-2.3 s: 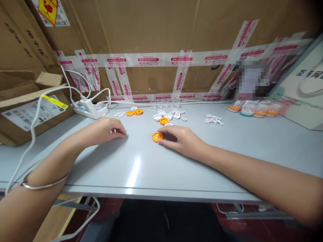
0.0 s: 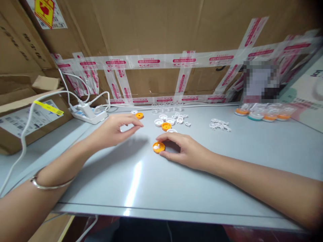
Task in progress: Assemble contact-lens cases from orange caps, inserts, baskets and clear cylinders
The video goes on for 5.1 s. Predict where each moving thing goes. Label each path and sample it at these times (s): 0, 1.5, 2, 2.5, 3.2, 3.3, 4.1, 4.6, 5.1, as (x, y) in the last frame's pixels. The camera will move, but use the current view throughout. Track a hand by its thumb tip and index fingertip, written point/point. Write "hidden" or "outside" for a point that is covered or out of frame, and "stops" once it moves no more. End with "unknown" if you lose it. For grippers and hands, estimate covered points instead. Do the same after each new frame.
white round insert: (172, 131) (172, 131) (172, 131) (172, 131) (161, 136) (161, 133) (155, 140) (156, 142) (158, 148)
left hand: (139, 128)/(142, 129) (149, 151)/(158, 151) (149, 150)/(158, 152) (149, 145)/(155, 147) (154, 133)/(160, 126) (156, 134)/(164, 123) (154, 144)/(161, 134) (154, 148)/(163, 139) (156, 150)/(170, 151)
right hand: (163, 153)/(157, 144) (165, 146)/(159, 147) (167, 149)/(158, 150) (172, 134)/(172, 127) (164, 131)/(161, 138) (165, 130)/(160, 136) (160, 153)/(163, 140) stops

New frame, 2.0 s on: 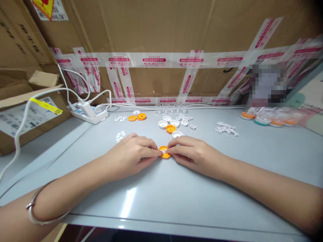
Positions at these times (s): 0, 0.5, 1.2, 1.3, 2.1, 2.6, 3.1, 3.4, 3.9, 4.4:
orange cap: (165, 153) (165, 154) (165, 154) (165, 154) (168, 154) (168, 155) (166, 157) (165, 158) (163, 160) (174, 143)
white round insert: (177, 134) (177, 134) (168, 140) (169, 137) (160, 144) (161, 146) (164, 153) (163, 154) (160, 152) (167, 141)
left hand: (156, 156)/(165, 158) (156, 151)/(162, 153) (164, 138)/(170, 130) (165, 140)/(173, 127) (162, 150)/(169, 138) (161, 153)/(172, 144) (163, 155)/(179, 158) (163, 157)/(176, 159) (163, 162)/(171, 153) (170, 152)/(175, 137)
right hand: (175, 155)/(165, 156) (180, 139)/(179, 130) (175, 136)/(171, 144) (177, 136)/(171, 142) (168, 159)/(172, 145) (170, 161)/(174, 146) (170, 160)/(175, 145) (170, 161)/(178, 144) (170, 159)/(174, 143) (176, 139)/(172, 140)

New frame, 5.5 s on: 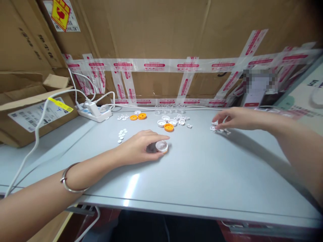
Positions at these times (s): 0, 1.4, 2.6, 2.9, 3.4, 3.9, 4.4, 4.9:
white basket holder stem: (215, 124) (162, 120) (168, 126) (169, 127) (168, 129) (168, 128) (168, 126) (170, 129)
white perforated lens basket: hidden (189, 125) (172, 124) (172, 126) (171, 129) (171, 127) (171, 125) (172, 128)
left hand: (162, 155)/(171, 140) (162, 124)/(160, 120) (171, 131)/(169, 127) (170, 131)/(170, 127) (171, 134)/(170, 129) (170, 132)/(172, 127) (169, 129)/(172, 125) (172, 132)/(174, 126)
right hand: (214, 125)/(212, 123) (189, 127)/(189, 126) (174, 124)/(176, 126) (175, 125)/(175, 126) (173, 128)/(174, 129) (174, 124)/(173, 121) (175, 124)/(171, 123) (175, 125)/(172, 124)

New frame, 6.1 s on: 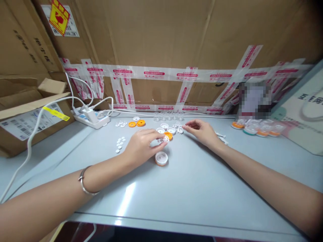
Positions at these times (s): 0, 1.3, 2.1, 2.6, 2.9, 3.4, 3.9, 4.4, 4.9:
white basket holder stem: (164, 139) (167, 138) (168, 138) (169, 136) (169, 137) (170, 139) (170, 139) (170, 140) (172, 142)
white perforated lens basket: (166, 138) (169, 138) (170, 137) (171, 136) (171, 137) (172, 138) (172, 138) (172, 139) (174, 140)
white perforated lens basket: hidden (174, 132) (172, 136) (171, 135) (171, 137) (173, 138) (173, 138) (173, 139) (175, 140)
left hand: (167, 143)/(166, 139) (168, 143)/(170, 138) (170, 141)/(170, 136) (171, 139)/(172, 135) (170, 141)/(172, 136) (171, 141)/(172, 137) (170, 142)/(171, 137) (170, 142)/(171, 137) (167, 144)/(171, 141)
right hand: (182, 126)/(185, 126) (174, 133)/(174, 131) (174, 138)/(172, 136) (173, 139)/(172, 133) (175, 136)/(172, 134) (174, 138)/(174, 135) (175, 138)/(172, 132) (175, 139)/(172, 135) (173, 142)/(173, 138)

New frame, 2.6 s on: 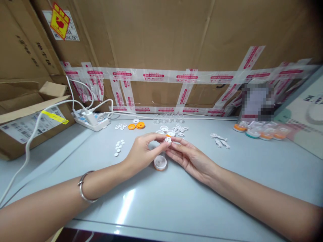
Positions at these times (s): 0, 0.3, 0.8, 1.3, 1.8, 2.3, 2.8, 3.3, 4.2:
orange cap: (160, 169) (160, 169) (160, 169) (160, 169) (160, 169) (160, 169) hidden hidden (164, 148)
white round insert: (160, 163) (160, 163) (160, 163) (160, 163) (160, 163) (160, 163) (159, 163) (159, 165) (163, 144)
white basket holder stem: (167, 141) (167, 142) (168, 144) (168, 144) (168, 145) (170, 147) (161, 161) (159, 162) (163, 139)
white perforated lens basket: (169, 141) (169, 141) (170, 143) (170, 143) (170, 144) (172, 146) (162, 159) hidden hidden
white perforated lens basket: (169, 140) (169, 141) (170, 143) (171, 143) (171, 144) (173, 146) (162, 159) hidden hidden
left hand: (168, 144)/(170, 140) (168, 146)/(170, 141) (169, 147)/(170, 142) (168, 147)/(169, 142) (168, 147)/(169, 142) (164, 150)/(168, 146) (163, 175)/(159, 162) (162, 176)/(158, 165) (163, 147)/(161, 139)
right hand: (171, 144)/(170, 138) (173, 141)/(170, 138) (172, 143)/(172, 140) (173, 143)/(170, 137) (173, 144)/(170, 140) (171, 147)/(171, 143) (162, 161)/(158, 157) (161, 163)/(157, 165) (177, 120)/(183, 113)

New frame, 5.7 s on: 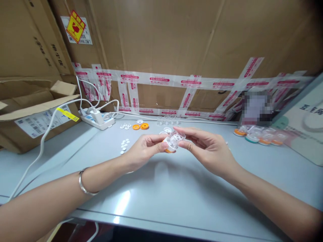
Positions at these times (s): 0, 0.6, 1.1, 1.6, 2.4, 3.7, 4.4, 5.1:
orange cap: (170, 151) (172, 152) (177, 152) (175, 149) (179, 148) (175, 151) (174, 156) (173, 153)
white round insert: (171, 147) (172, 148) (177, 147) (174, 145) (176, 147) (174, 147) (173, 153) (173, 149)
white perforated lens basket: (176, 138) (175, 139) (177, 138) (170, 137) (168, 146) (172, 138) stops
white perforated lens basket: (177, 139) (176, 140) (178, 139) (171, 137) (168, 147) (173, 138) stops
clear plastic cylinder: (176, 137) (175, 139) (177, 138) (170, 137) (168, 146) (172, 138) (170, 145) (173, 141)
left hand: (170, 145)/(177, 140) (176, 148)/(177, 145) (172, 145)/(178, 138) (173, 145)/(172, 133) (172, 153)/(168, 145) (170, 142)/(174, 133) (174, 148)/(174, 139) (166, 135)/(176, 129)
right hand: (179, 143)/(174, 129) (179, 138)/(179, 137) (180, 153)/(177, 131) (178, 143)/(171, 141) (175, 151)/(170, 140) (178, 140)/(166, 146) (176, 149)/(172, 151) (175, 145)/(167, 146)

